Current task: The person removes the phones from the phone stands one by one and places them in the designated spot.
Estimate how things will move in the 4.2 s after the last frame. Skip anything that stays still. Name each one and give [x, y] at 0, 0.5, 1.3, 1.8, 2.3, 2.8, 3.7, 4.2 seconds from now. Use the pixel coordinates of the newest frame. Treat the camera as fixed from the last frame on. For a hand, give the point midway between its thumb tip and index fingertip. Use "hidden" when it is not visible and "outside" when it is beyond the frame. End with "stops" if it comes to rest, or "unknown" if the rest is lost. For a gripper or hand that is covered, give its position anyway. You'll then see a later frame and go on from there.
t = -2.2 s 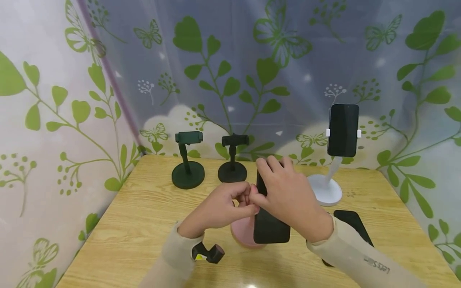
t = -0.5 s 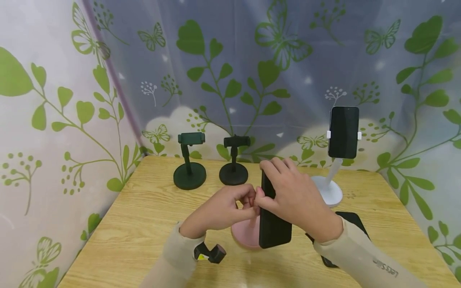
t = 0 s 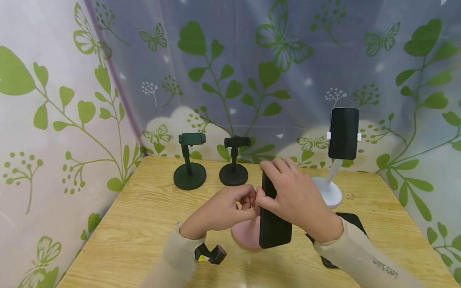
black smartphone: [276, 210] [272, 213] [270, 216] [267, 216] [262, 222] [257, 230] [378, 222] [393, 231]
right hand: [260, 176] [260, 176] [260, 176] [261, 174] [260, 176] [262, 181] [371, 196] [379, 201]

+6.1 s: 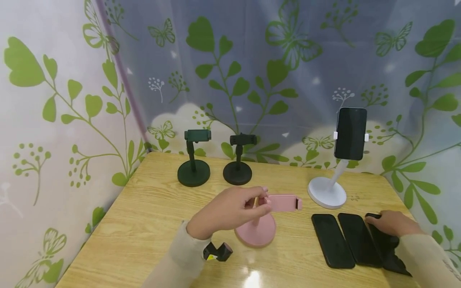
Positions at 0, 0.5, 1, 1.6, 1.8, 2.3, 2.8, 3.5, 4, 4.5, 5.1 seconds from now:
pink phone stand: [256, 221] [257, 221] [257, 220] [257, 220] [257, 220] [258, 220] [261, 219] [273, 170] [275, 162] stops
left hand: [266, 204] [266, 204] [267, 203] [266, 203] [266, 204] [268, 203] [274, 199] [281, 150] [275, 144] [254, 167] [247, 173]

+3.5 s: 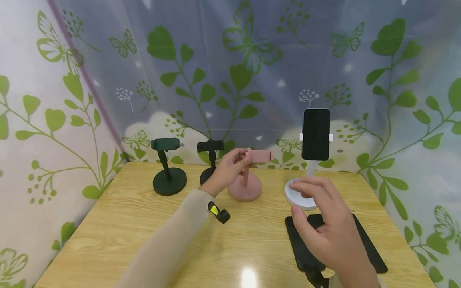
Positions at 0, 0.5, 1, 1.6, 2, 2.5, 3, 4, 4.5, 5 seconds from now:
light blue smartphone: [316, 134] [316, 134] [316, 134] [316, 134] [316, 134] [316, 134] [316, 134] [316, 135] [315, 136] [327, 126]
left hand: [250, 154] [245, 148] [217, 173] [212, 180] [208, 180] [208, 183] [209, 189] [204, 192] [204, 194] [206, 197]
right hand: [288, 195] [282, 193] [275, 188] [272, 184] [273, 182] [320, 152] [354, 132] [325, 135] [322, 135] [333, 128]

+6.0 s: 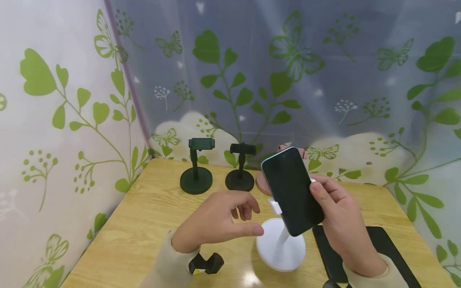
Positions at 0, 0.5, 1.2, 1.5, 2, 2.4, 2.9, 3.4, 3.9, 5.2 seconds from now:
white phone stand: [285, 234] [263, 244] [261, 244] [263, 246] [264, 247] [265, 248] [269, 247] [273, 245] [275, 243] [277, 240]
light blue smartphone: [292, 191] [267, 205] [264, 206] [264, 206] [265, 206] [268, 205] [271, 205] [274, 201] [277, 198] [277, 191]
left hand: [259, 217] [250, 224] [245, 224] [246, 228] [248, 225] [252, 220] [250, 214] [256, 205] [261, 203] [257, 199]
right hand: [302, 180] [279, 191] [276, 195] [276, 195] [277, 197] [277, 198] [280, 207] [285, 209] [287, 207] [284, 213]

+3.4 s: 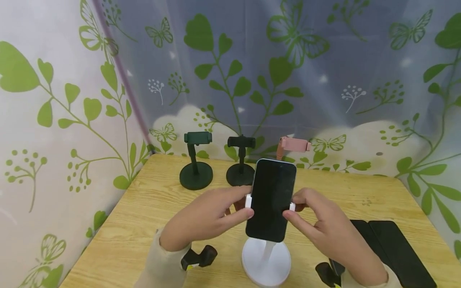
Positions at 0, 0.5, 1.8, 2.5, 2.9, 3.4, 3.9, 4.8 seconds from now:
light blue smartphone: [271, 200] [274, 198] [274, 189] [274, 192] [273, 194] [274, 196] [272, 199] [272, 202]
right hand: [285, 207] [287, 205] [283, 212] [261, 161] [252, 165] [258, 169] [253, 169] [251, 170]

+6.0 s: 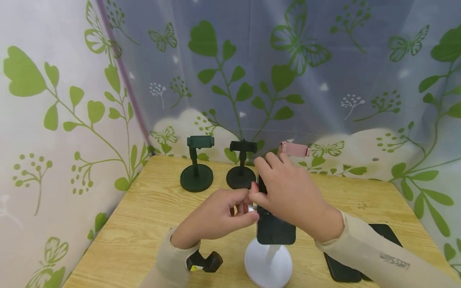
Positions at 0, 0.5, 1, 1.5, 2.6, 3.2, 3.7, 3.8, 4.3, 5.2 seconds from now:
white phone stand: [272, 252] [271, 253] [270, 254] [270, 254] [269, 256] [268, 257] [275, 243] stops
light blue smartphone: [276, 206] [277, 207] [277, 208] [276, 207] [279, 209] [277, 210] [306, 228] [320, 228] [332, 230] [337, 233]
right hand: [259, 177] [262, 179] [262, 179] [262, 179] [265, 178] [264, 180] [309, 191] [325, 194] [341, 199] [345, 201]

